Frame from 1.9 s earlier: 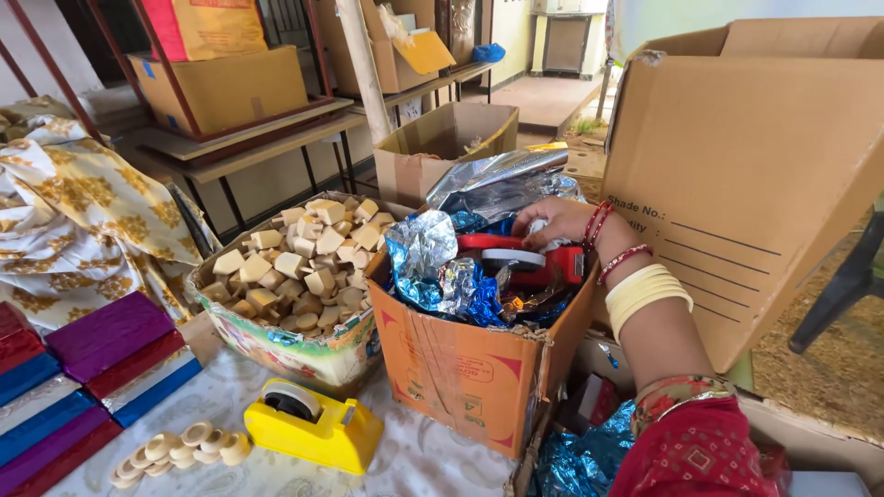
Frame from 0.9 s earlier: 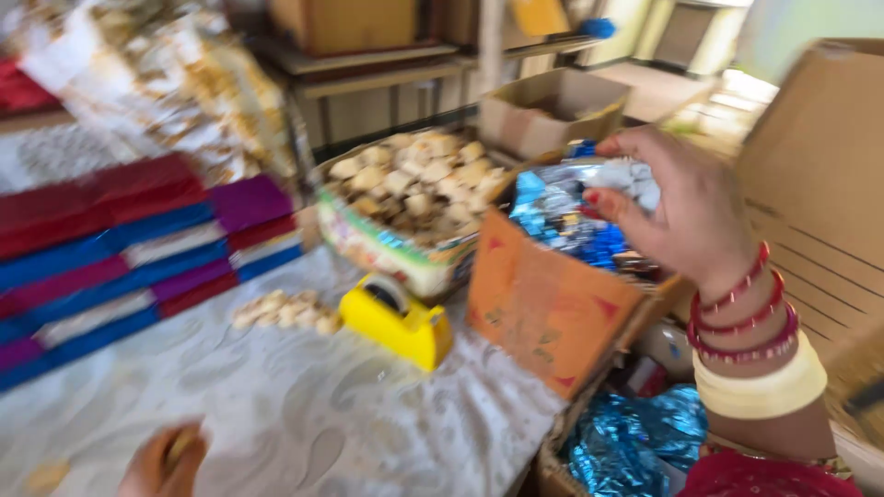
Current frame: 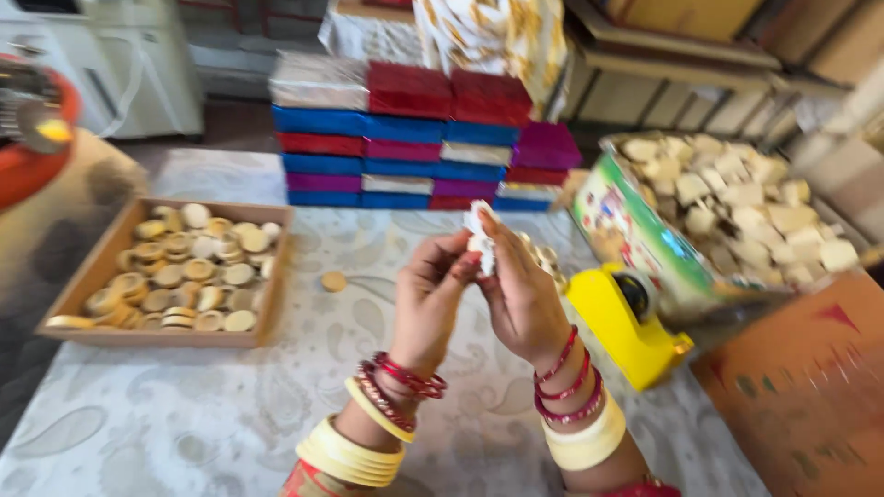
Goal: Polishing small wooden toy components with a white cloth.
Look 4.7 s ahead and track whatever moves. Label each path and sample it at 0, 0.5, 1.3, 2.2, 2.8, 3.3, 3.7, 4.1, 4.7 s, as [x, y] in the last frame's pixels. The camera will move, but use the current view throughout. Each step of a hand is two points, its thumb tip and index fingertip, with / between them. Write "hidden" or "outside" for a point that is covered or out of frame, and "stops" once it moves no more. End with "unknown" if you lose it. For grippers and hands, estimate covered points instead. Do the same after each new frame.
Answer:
white polishing cloth: [479, 237] [513, 258] [511, 254] [517, 257] [492, 257] [497, 263] [549, 275] [556, 282] [580, 258]
round wooden toy wheel: [468, 253] [485, 264] [481, 261] [487, 269] [465, 274] [455, 255] [448, 240] [487, 268] [565, 254]
left hand: [471, 257]/[476, 240] [483, 266]/[478, 250] [488, 272]/[471, 264] [502, 279]/[483, 279] [490, 276]/[473, 265] [488, 275]/[470, 275] [435, 238]/[443, 254] [474, 260]/[476, 277] [459, 250]/[461, 253]
right hand: [487, 263]/[489, 212] [507, 265]/[514, 249] [502, 271]/[486, 255] [500, 273]/[491, 255] [500, 271]/[494, 241] [501, 275]/[493, 240] [523, 276]/[531, 265] [522, 280]/[526, 227] [559, 265]/[570, 244]

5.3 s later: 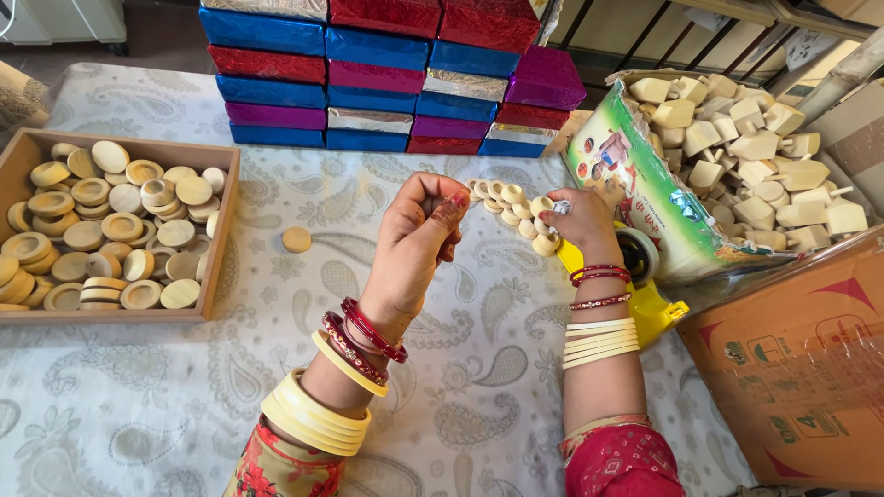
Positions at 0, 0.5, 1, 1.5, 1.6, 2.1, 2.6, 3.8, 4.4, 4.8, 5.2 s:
white polishing cloth: [561, 207] [608, 166] [689, 202] [500, 254] [507, 257] [526, 246] [585, 233] [538, 225] [525, 213] [533, 218] [522, 215]
round wooden toy wheel: [296, 239] [337, 237] [391, 235] [464, 232] [463, 235] [474, 224] [486, 212] hidden [497, 241] [496, 249] [494, 235]
left hand: [458, 197]/[458, 200] [314, 207]/[289, 198] [313, 249]/[294, 233] [451, 229]/[472, 225] [448, 232]/[470, 230] [514, 262]/[538, 240] [469, 210]/[487, 177] [484, 234]/[481, 229] [513, 258]/[485, 251] [514, 262]/[487, 249] [498, 246]/[483, 229]
right hand: [541, 215]/[551, 196] [593, 170]/[604, 150] [687, 242]/[718, 199] [503, 263]/[509, 259] [504, 258]/[518, 263] [516, 258]/[535, 235] [574, 238]/[607, 214] [545, 248]/[536, 209] [544, 248]/[528, 220] [542, 261]/[537, 227] [523, 237]/[529, 208]

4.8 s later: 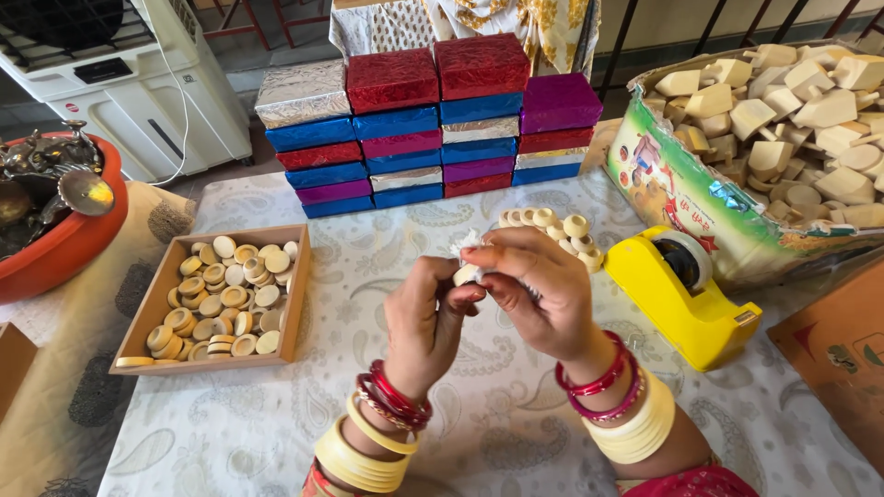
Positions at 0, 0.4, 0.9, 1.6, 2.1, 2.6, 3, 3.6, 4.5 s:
white polishing cloth: [470, 247] [467, 245] [495, 267] [581, 227] [588, 203] [603, 207] [605, 212] [599, 216] [575, 214]
round wooden toy wheel: [466, 275] [463, 263] [460, 250] [532, 220] [554, 207] [574, 216] [575, 222] [574, 223] [552, 211]
left hand: [479, 284]/[457, 276] [465, 272]/[447, 261] [440, 263]/[437, 261] [482, 269]/[466, 247] [472, 261]/[455, 244] [470, 261]/[457, 251] [471, 261]/[457, 256] stops
right hand: [483, 280]/[475, 254] [474, 263]/[467, 239] [493, 262]/[468, 232] [541, 223]/[543, 205] [569, 205]/[570, 188] [587, 208]/[588, 201] [589, 212]/[589, 207] [581, 223]/[593, 215] [559, 223]/[564, 199]

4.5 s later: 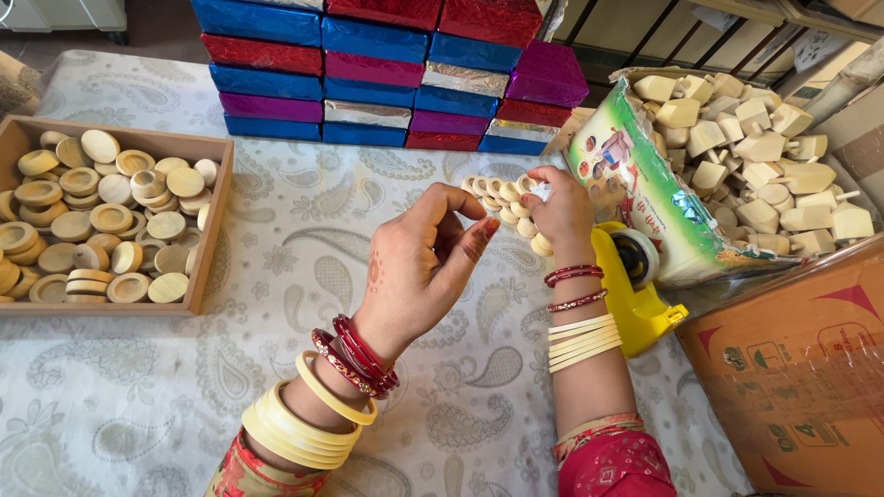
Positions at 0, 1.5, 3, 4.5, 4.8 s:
white polishing cloth: [540, 192] hidden [728, 119] hidden hidden
wooden spinning top: hidden hidden [756, 49] [507, 286] [503, 286]
left hand: [490, 224]/[471, 219] [490, 217]/[477, 209] [492, 228]/[492, 237] [516, 294]/[498, 282] [516, 293]/[497, 282]
right hand: [523, 197]/[532, 174] [790, 140]/[808, 122] [726, 76]/[760, 43] [696, 164]/[664, 117] [681, 167]/[665, 128]

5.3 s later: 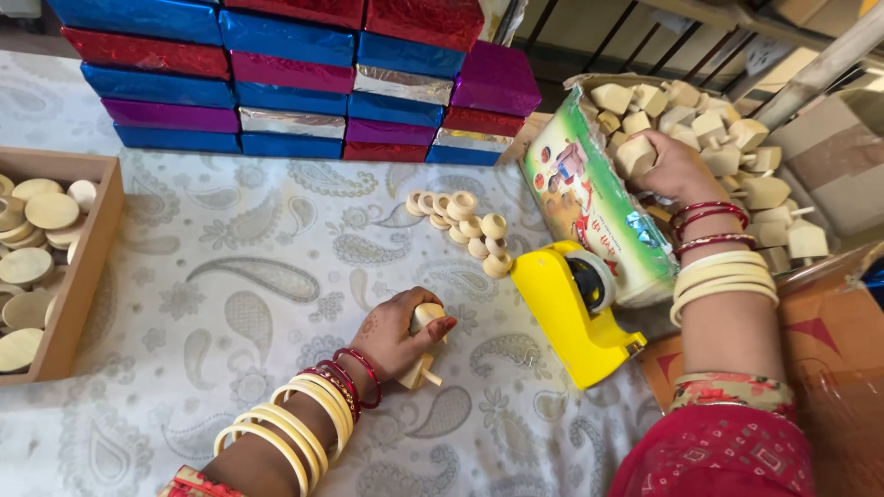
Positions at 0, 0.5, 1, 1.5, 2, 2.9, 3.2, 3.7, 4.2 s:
white polishing cloth: hidden hidden hidden hidden [681, 200] [491, 303] [432, 267] [414, 245] [416, 254]
round wooden toy wheel: hidden hidden hidden hidden hidden [454, 287] [391, 243] [387, 215] [384, 214]
wooden spinning top: [428, 322] [415, 340] stops
wooden spinning top: [635, 156] [514, 302] [443, 400] stops
wooden spinning top: hidden [498, 252] [490, 360] stops
wooden spinning top: hidden hidden hidden hidden [698, 135] [446, 315] stops
wooden spinning top: hidden hidden hidden hidden [688, 166] [467, 326] [467, 326] hidden hidden
left hand: [452, 324]/[435, 308] [410, 284]/[440, 289] [432, 317]/[447, 312] [446, 328]/[453, 317] [449, 311]/[456, 305] [416, 266]/[430, 260] [381, 226]/[396, 212] [367, 229]/[383, 199] [361, 233]/[391, 193]
right hand: [638, 184]/[632, 144] [527, 303]/[492, 288] [620, 177]/[621, 145] [645, 208]/[645, 203] [673, 179]/[682, 151] [455, 308]/[438, 275] [381, 282]/[374, 220] [422, 274]/[423, 234] [416, 267]/[413, 274]

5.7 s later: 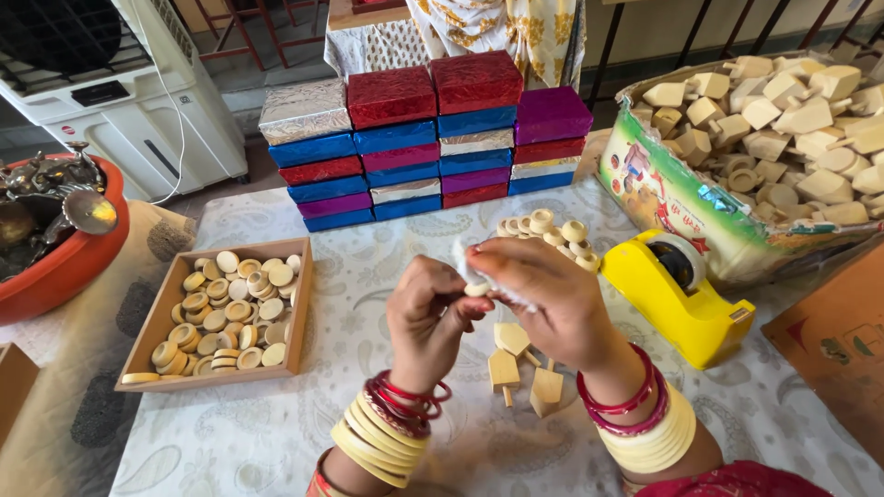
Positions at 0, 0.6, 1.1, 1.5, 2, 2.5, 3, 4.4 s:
white polishing cloth: [486, 273] [482, 273] [480, 253] [485, 263] [490, 289] [505, 287] [498, 285] [545, 328]
round wooden toy wheel: [477, 289] [482, 295] [479, 270] [470, 277] [482, 282] [477, 289] [453, 280] [487, 290]
left hand: [488, 300]/[465, 292] [502, 316]/[470, 296] [497, 282]/[470, 277] [489, 287]/[462, 281] [493, 312]/[476, 292] [483, 311]/[484, 268] [458, 306]/[453, 252] [497, 317]/[493, 258]
right hand: [494, 287]/[478, 254] [488, 308]/[485, 260] [487, 275]/[476, 233] [486, 290]/[470, 243] [493, 304]/[470, 262] [490, 296]/[481, 270] [489, 294]/[494, 268] [548, 298]/[517, 301]

